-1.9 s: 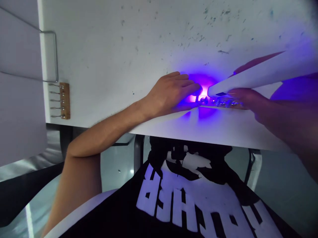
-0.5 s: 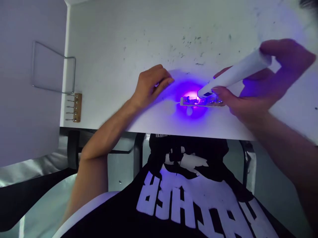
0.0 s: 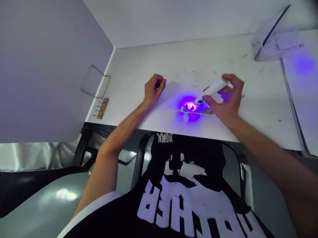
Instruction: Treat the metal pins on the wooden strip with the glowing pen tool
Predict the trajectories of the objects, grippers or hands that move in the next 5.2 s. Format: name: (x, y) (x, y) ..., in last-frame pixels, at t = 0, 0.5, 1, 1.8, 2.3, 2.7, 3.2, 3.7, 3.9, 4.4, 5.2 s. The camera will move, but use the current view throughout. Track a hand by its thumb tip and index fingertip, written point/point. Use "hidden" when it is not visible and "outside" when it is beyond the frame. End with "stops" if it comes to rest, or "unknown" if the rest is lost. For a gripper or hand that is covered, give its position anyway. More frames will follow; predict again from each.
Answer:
left hand: (164, 81)/(162, 84) (167, 86)/(158, 95) (149, 75)/(142, 87) (152, 73)/(144, 87) stops

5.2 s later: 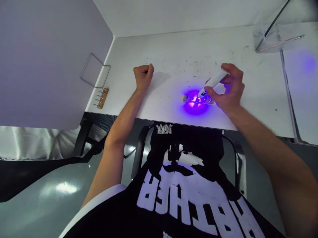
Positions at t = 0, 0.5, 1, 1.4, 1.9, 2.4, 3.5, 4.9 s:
left hand: (153, 63)/(145, 77) (153, 62)/(146, 77) (180, 88)/(180, 84) (183, 103)/(186, 91) (183, 100)/(182, 96) stops
right hand: (203, 92)/(219, 68) (204, 91)/(221, 66) (204, 92)/(221, 66) (207, 91)/(228, 64) (207, 88)/(226, 63) (203, 93)/(223, 67) stops

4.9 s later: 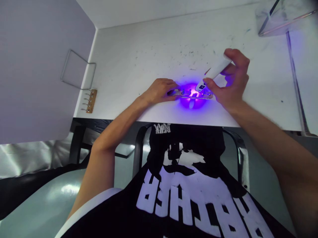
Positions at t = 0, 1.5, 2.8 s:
white UV light pen: (214, 73) (216, 71) (241, 59)
right hand: (202, 87)/(223, 54) (203, 86)/(224, 54) (243, 80)/(252, 38)

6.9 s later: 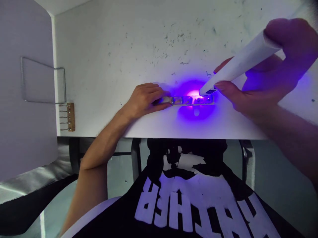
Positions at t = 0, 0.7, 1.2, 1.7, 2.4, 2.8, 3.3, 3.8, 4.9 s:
white UV light pen: (238, 63) (240, 62) (236, 65) (239, 68) (238, 65) (236, 71) (238, 64) (239, 69) (241, 62)
right hand: (213, 108)/(279, 29) (213, 95)/(277, 34) (212, 105)/(275, 34) (218, 101)/(249, 31) (217, 99)/(260, 28) (215, 96)/(234, 44) (217, 93)/(247, 28) (226, 91)/(237, 43) (219, 93)/(277, 30)

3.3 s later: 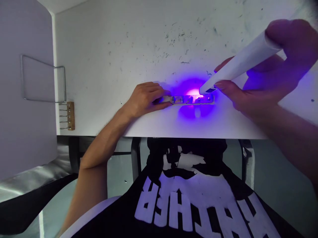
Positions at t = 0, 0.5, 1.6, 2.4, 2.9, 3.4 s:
white UV light pen: (239, 63) (239, 68) (241, 61) (239, 63) (235, 72) hidden
right hand: (218, 92)/(248, 27) (227, 90)/(237, 42) (219, 93)/(278, 29) (218, 91)/(248, 27) (215, 99)/(239, 43) unknown

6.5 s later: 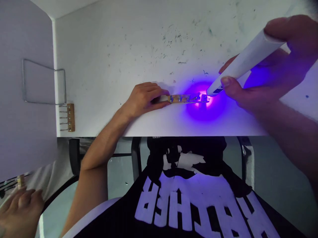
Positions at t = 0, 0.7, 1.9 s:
right hand: (214, 86)/(239, 35) (218, 80)/(239, 37) unknown

